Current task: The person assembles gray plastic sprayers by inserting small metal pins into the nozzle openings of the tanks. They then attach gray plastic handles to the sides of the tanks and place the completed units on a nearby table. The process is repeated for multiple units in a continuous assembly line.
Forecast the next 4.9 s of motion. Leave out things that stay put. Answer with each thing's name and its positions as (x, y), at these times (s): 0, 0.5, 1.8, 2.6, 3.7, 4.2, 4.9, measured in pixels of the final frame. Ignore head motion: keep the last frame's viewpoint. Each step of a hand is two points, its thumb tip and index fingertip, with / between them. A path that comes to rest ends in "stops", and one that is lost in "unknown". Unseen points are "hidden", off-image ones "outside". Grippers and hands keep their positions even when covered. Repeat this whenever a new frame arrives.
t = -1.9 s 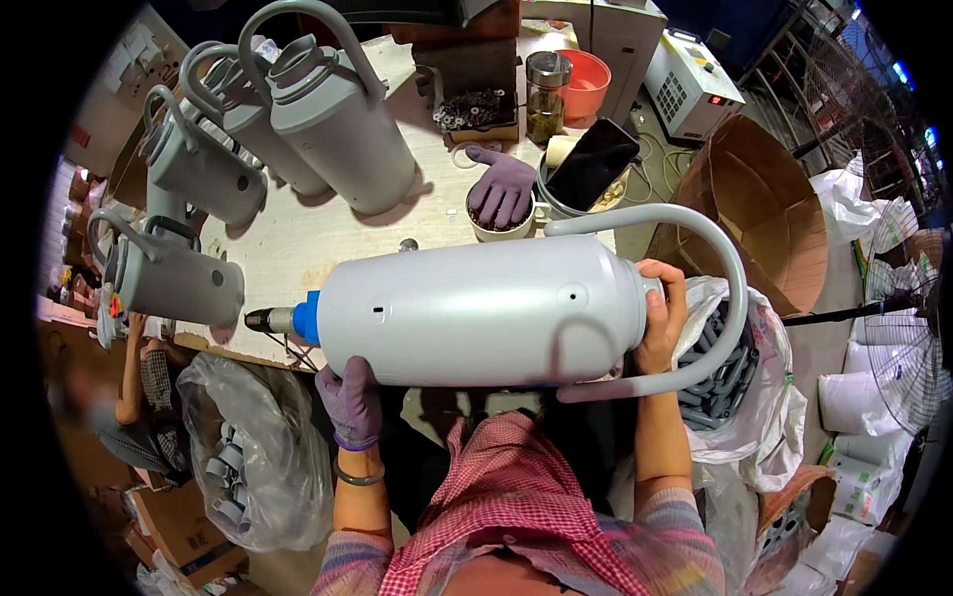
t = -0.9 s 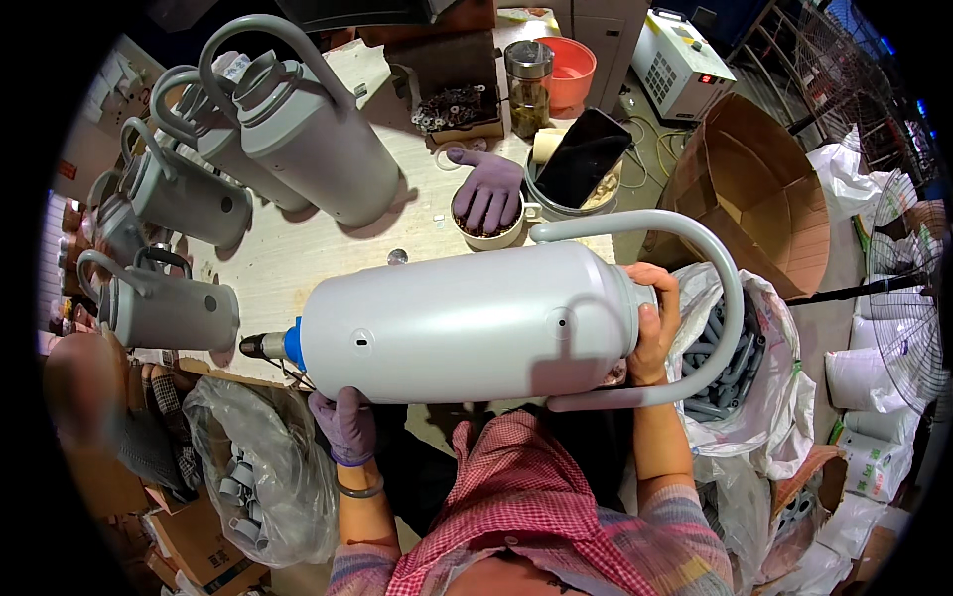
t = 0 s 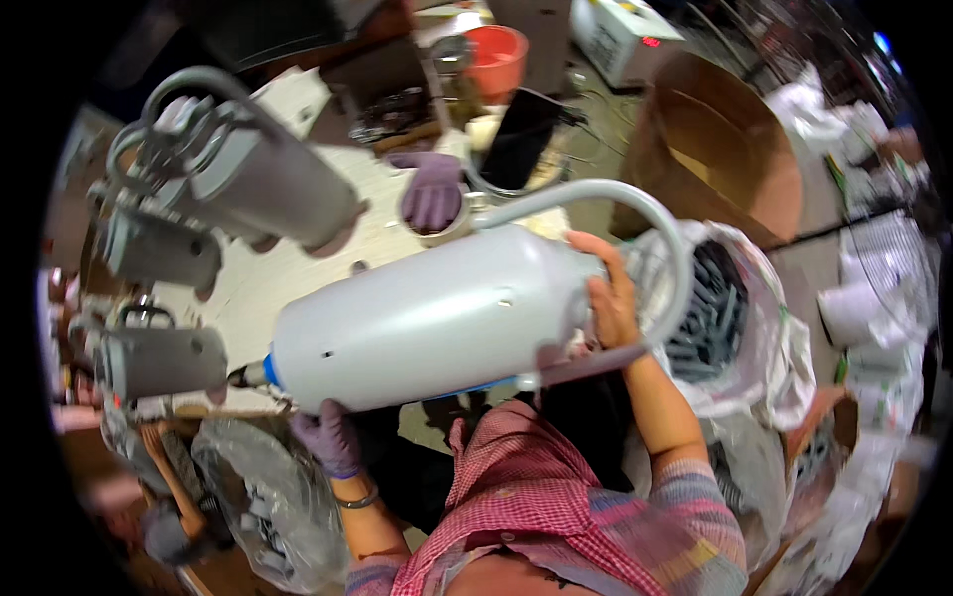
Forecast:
gray plastic tank: (435, 320) (417, 313) (417, 302) (422, 334) (410, 333) stops
dark gray plastic handle: hidden hidden (744, 350) (356, 196) (352, 245) (363, 237) (363, 260)
left hand: (323, 399)/(322, 394) (299, 385)/(299, 364) (307, 373)/(315, 357) (343, 379)/(348, 362) (357, 384)/(357, 371) stops
right hand: (582, 284)/(576, 240) (694, 295)/(703, 280) (741, 378)/(757, 353) (397, 210)/(416, 238) (371, 276)/(392, 241) (388, 268)/(401, 233) (382, 286)/(398, 255)

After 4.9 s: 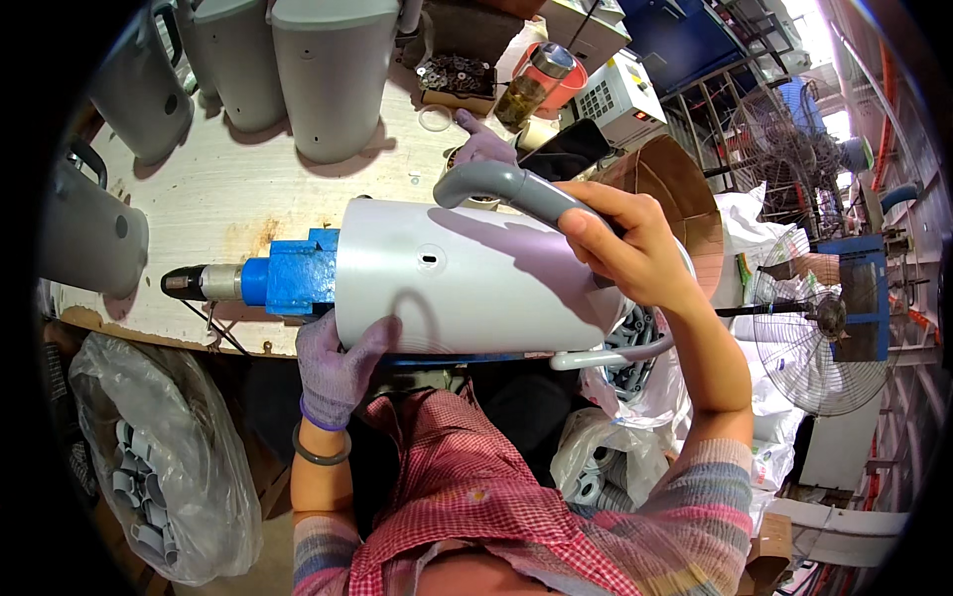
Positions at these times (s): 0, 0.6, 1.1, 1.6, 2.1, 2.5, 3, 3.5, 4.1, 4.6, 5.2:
gray plastic tank: (476, 280) (480, 293) (604, 313) (621, 346) (612, 348) (618, 351) (634, 359) (644, 359) (621, 354) (619, 353) (631, 336)
dark gray plastic handle: (521, 189) (509, 192) (654, 226) (689, 314) (677, 322) (677, 329) (661, 328) (670, 332) (680, 341) (679, 339) (688, 318)
small metal pin: hidden hidden hidden hidden hidden hidden hidden hidden hidden (471, 284) (574, 253)
left hand: (393, 322)/(378, 314) (392, 319)/(378, 294) (393, 322)/(383, 291) (381, 301)/(368, 292) (378, 300)/(369, 292) (499, 322)/(498, 302) (545, 258)/(540, 246) (553, 259)/(551, 246) (464, 313)/(463, 256) (475, 295)/(472, 279) (581, 267)/(581, 247)
right hand: (564, 220)/(544, 201) (532, 239)/(529, 204) (663, 248)/(658, 223) (692, 324)/(691, 306) (678, 336)/(682, 318) (677, 342)/(682, 322) (658, 342)/(661, 315) (667, 345)/(664, 319) (676, 351)/(680, 332) (675, 351)/(677, 333) (688, 330)/(689, 316)

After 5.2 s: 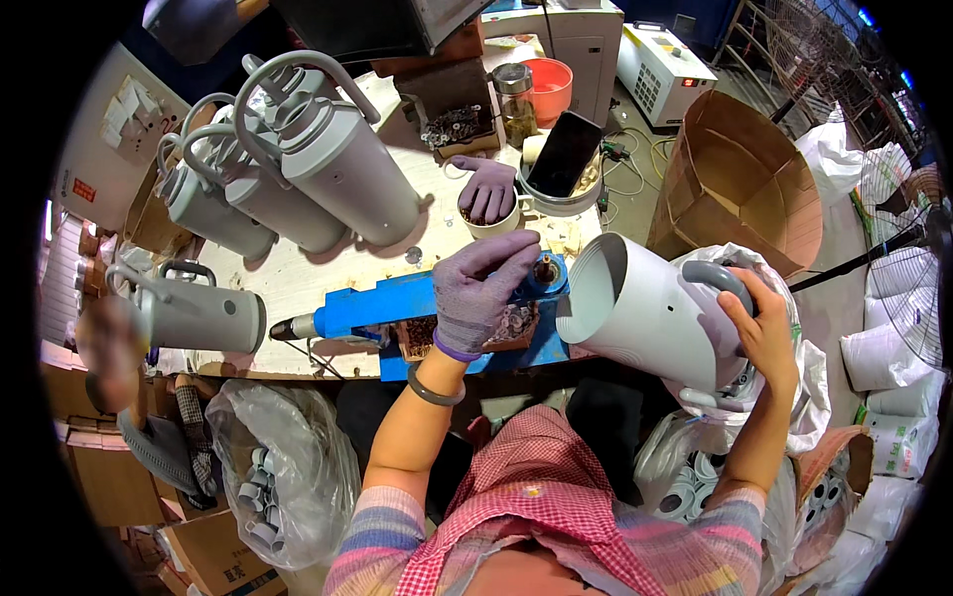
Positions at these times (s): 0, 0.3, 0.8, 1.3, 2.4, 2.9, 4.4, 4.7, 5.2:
gray plastic tank: (655, 316) (655, 301) (622, 276) (596, 276) (590, 286) (566, 265) (503, 386) (498, 411) (473, 485)
dark gray plastic handle: (722, 280) (723, 274) (648, 202) (599, 204) (609, 245) (580, 227) (472, 287) (458, 321) (443, 404)
round gray base cap: hidden hidden hidden hidden hidden hidden (698, 494) (653, 377) (618, 463)
small metal pin: (539, 246) (556, 259) (554, 259) (553, 259) hidden hidden hidden hidden hidden
left hand: (534, 257)/(532, 238) (549, 272)/(549, 253) (528, 283)/(489, 209) (513, 272)/(526, 280) (518, 275)/(532, 277) (513, 276)/(520, 279) (380, 413)/(381, 382) (385, 446)/(376, 418) (350, 468)/(368, 453)
right hand: (722, 295)/(726, 277) (722, 286)/(726, 269) (641, 206)/(663, 209) (579, 209)/(616, 209) (565, 254)/(615, 240) (555, 247)/(605, 231) (726, 502)/(737, 488) (639, 492)/(678, 437) (579, 566)/(574, 566)

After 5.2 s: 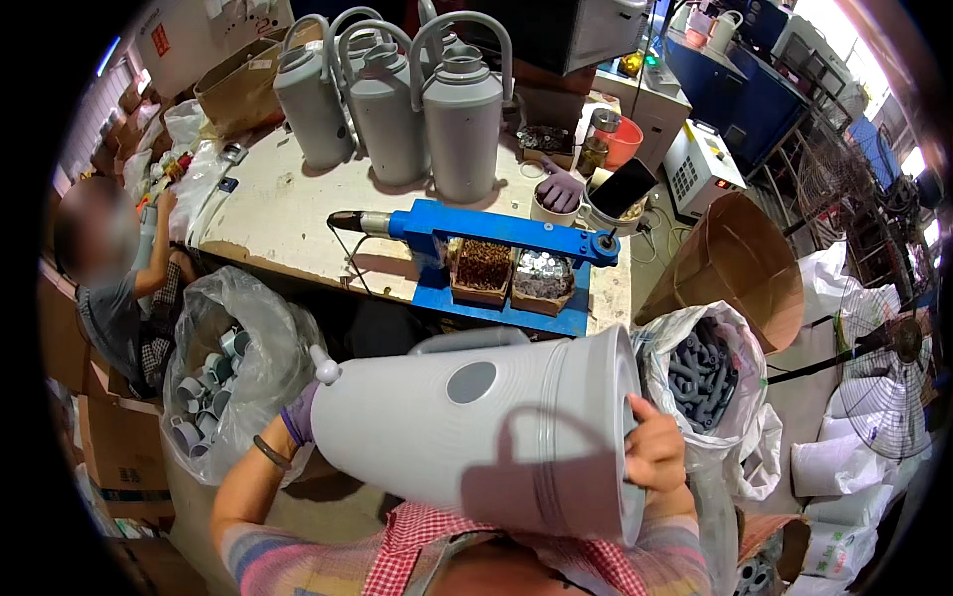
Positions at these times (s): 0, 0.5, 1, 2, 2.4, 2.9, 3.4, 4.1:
gray plastic tank: (462, 432) (388, 339) (212, 259) (247, 186) stops
dark gray plastic handle: (469, 338) (350, 327) (237, 182) (276, 144) stops
round gray base cap: (610, 435) (554, 314) (332, 263) (284, 231) stops
gray plastic tank: (463, 131) (463, 131) (463, 131) (525, 98) (538, 312) (701, 392) (700, 380) (678, 381)
left hand: (341, 376)/(360, 374) (211, 371)/(204, 328) (107, 222)/(101, 202) (289, 198)/(294, 174) (385, 292)/(389, 270) (510, 283)/(508, 260) (484, 274)/(481, 267) (483, 279)/(484, 270)
right hand: (605, 474)/(607, 464) (592, 343)/(552, 312) (514, 149)/(513, 124) (718, 31)/(682, 28) (714, 342)/(709, 254) (796, 447)/(799, 432) (770, 433)/(778, 423) (744, 424)/(756, 413)

